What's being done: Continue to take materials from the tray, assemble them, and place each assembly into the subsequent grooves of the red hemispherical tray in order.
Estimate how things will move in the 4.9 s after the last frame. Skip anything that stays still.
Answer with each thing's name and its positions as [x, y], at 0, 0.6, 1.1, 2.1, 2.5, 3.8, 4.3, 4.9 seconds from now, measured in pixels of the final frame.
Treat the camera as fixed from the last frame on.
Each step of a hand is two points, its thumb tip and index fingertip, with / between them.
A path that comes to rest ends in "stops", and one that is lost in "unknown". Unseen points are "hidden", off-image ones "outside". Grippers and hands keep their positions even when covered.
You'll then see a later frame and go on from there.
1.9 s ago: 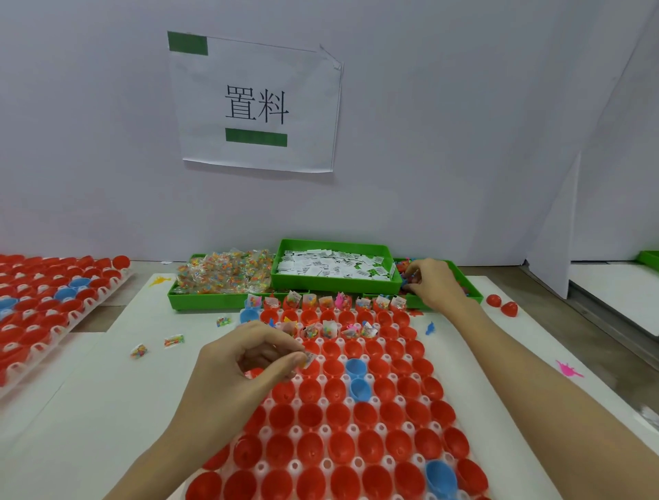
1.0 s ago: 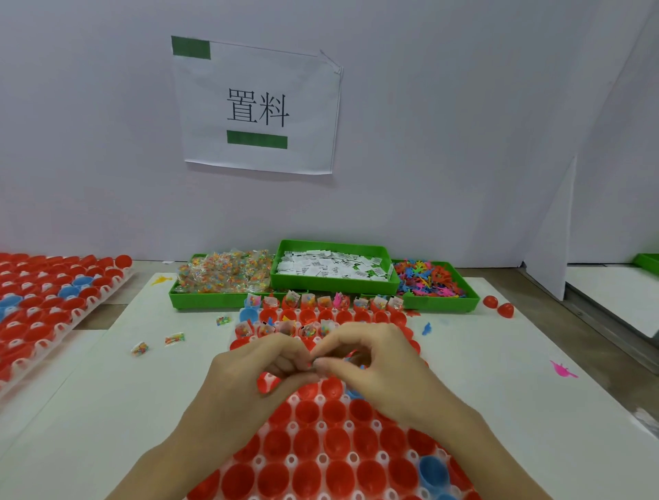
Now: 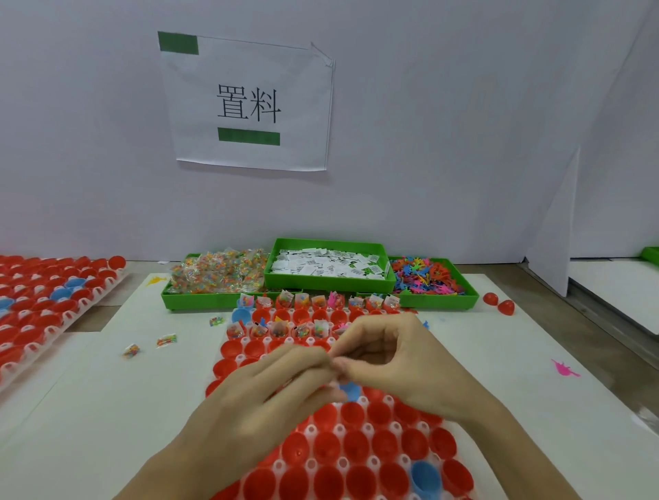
small candy packet with white slip: [348, 348] [383, 328] [381, 331] [379, 329] [373, 331] stops
small clear candy packet: hidden hidden hidden hidden hidden [290, 333] [283, 344] [277, 342]
left hand: [324, 388]/[324, 366] [399, 381]/[391, 349] [397, 384]/[391, 349] [394, 375]/[386, 345] [262, 287]/[274, 282] [285, 339]/[286, 332] [275, 351]/[276, 341] [271, 349]/[272, 338]
right hand: [335, 362]/[330, 354] [386, 321]/[382, 318] [387, 322]/[375, 322] [379, 313]/[375, 316] [377, 304]/[369, 305] [386, 303]/[376, 297] [376, 271]/[369, 262] [368, 274]/[373, 271]

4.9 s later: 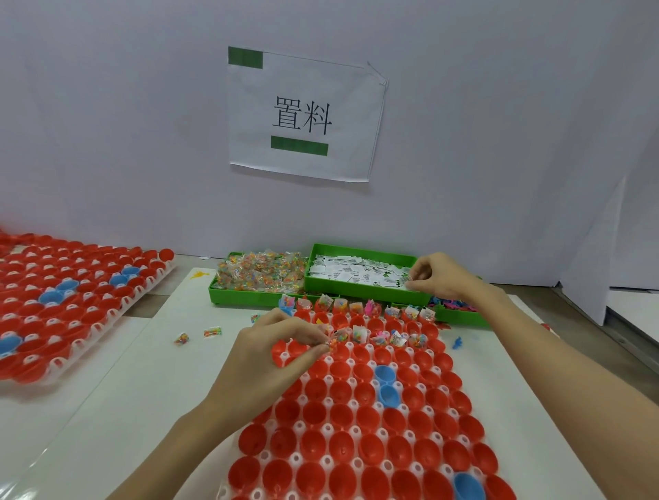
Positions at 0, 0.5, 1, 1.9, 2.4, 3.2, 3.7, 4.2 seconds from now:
small clear candy packet: [331, 343] [332, 349] [332, 349] [355, 369] [353, 368] [350, 370] [346, 367] [364, 374]
tiny plastic toy: hidden hidden hidden hidden hidden hidden [445, 275] [370, 355]
left hand: [324, 349]/[326, 339] [325, 355]/[328, 347] [328, 358]/[329, 346] [350, 369]/[354, 360] [347, 370]/[350, 361] [340, 369]/[347, 362] [340, 365]/[343, 356] [355, 373]/[361, 363]
right hand: [405, 286]/[411, 283] [413, 279]/[409, 277] [404, 282]/[404, 279] [407, 324]/[398, 319] [450, 299]/[449, 294] [441, 296]/[444, 296] [446, 282]/[448, 278] [372, 368]/[368, 354]

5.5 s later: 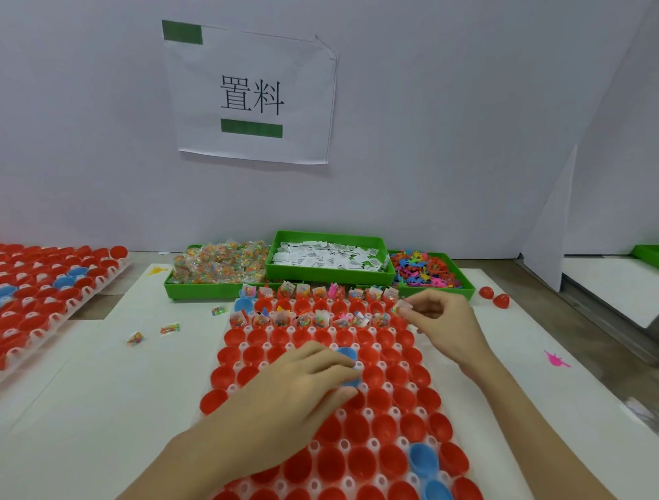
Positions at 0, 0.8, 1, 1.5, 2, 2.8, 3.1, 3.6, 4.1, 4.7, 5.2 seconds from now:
small clear candy packet: [401, 308] [400, 319] stops
left hand: [357, 388]/[370, 367] [412, 368]/[404, 345] [411, 371]/[408, 342] [412, 372]/[405, 344] [411, 373]/[406, 344] [409, 372]/[409, 343] [409, 373]/[407, 343] [407, 375]/[412, 339] [376, 349]/[383, 331] [216, 279]/[230, 271] [217, 273]/[217, 275]
right hand: [399, 309]/[402, 306] [398, 316]/[401, 321] [396, 319]/[398, 322] [400, 316]/[396, 317] [395, 315]/[391, 316] [399, 327]/[402, 320] [403, 316]/[400, 315] [403, 311]/[402, 309] [424, 281]/[410, 294] [385, 286]/[370, 307] [389, 285]/[375, 307]

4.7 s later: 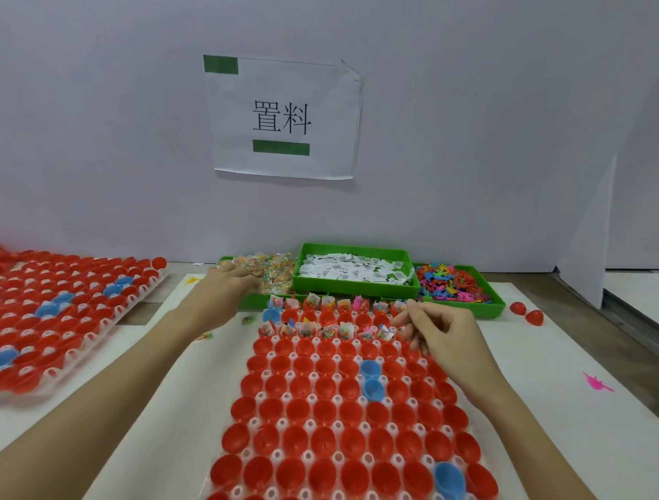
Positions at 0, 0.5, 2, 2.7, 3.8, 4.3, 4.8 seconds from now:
small clear candy packet: hidden hidden [294, 343] [305, 346] [323, 370] [319, 367] [312, 362]
white paper slip: hidden hidden hidden [353, 317] [324, 367] [319, 361] [311, 357]
left hand: [246, 289]/[258, 281] [246, 283]/[247, 285] [287, 348]/[290, 341] [300, 353]/[297, 348] [319, 376]/[323, 345] [311, 368]/[312, 358] [304, 363]/[303, 353]
right hand: [410, 300]/[394, 320] [413, 299]/[399, 321] [380, 281]/[379, 282] [357, 316]/[354, 313] [329, 371]/[322, 366] [346, 346]/[335, 332] [447, 297]/[439, 294]

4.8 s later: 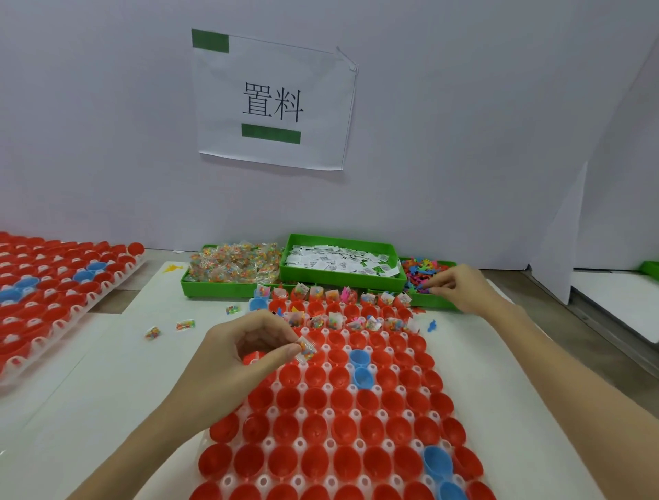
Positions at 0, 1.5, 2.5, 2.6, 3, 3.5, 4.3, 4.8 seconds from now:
small clear candy packet: [307, 349] [318, 370] [291, 334] [271, 330] [241, 346] [248, 352] stops
tiny purple plastic toy: [422, 287] [328, 366] [305, 321] [285, 321] [248, 338] [253, 340] [248, 346] hidden
left hand: [299, 351]/[298, 341] [312, 365]/[311, 359] [249, 354]/[224, 389] [249, 364]/[244, 381] [242, 372]/[243, 383] [242, 360]/[253, 359] [241, 361]/[251, 355] [244, 353]/[252, 349]
right hand: [432, 291]/[425, 287] [325, 371]/[318, 365] [292, 338]/[292, 330] [273, 334]/[276, 326] [239, 341]/[243, 340] [244, 344]/[248, 341] [245, 340]/[244, 335] [244, 338]/[242, 338]

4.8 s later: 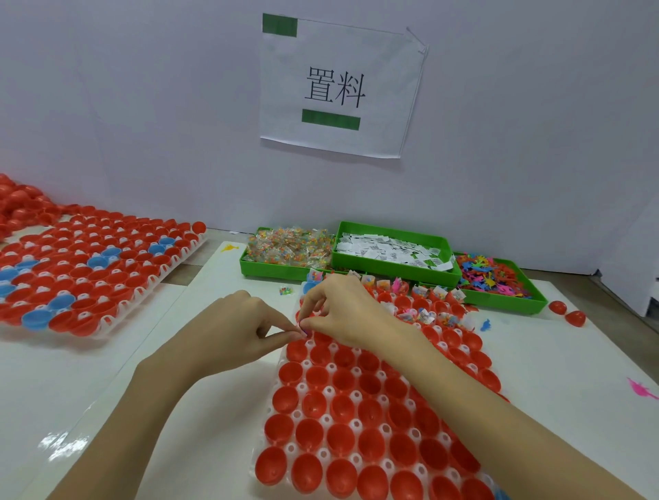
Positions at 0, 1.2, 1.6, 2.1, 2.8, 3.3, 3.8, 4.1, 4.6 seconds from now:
small clear candy packet: hidden hidden hidden [286, 243] [366, 303] [324, 294] [320, 299] [323, 297] [330, 294]
left hand: [305, 334]/[310, 331] [272, 252]/[282, 241] [281, 250]/[277, 251] [282, 249]/[284, 237] [361, 309]/[366, 303] [298, 319]/[319, 306] [290, 325]/[309, 319] [295, 328]/[322, 312] [281, 328]/[324, 306]
right hand: [301, 320]/[299, 319] [445, 291]/[431, 295] [450, 290]/[436, 293] [454, 290]/[438, 292] [461, 286]/[447, 284] [453, 264]/[433, 259] [438, 266]/[437, 268] [440, 263]/[437, 262] [439, 254]/[437, 255]

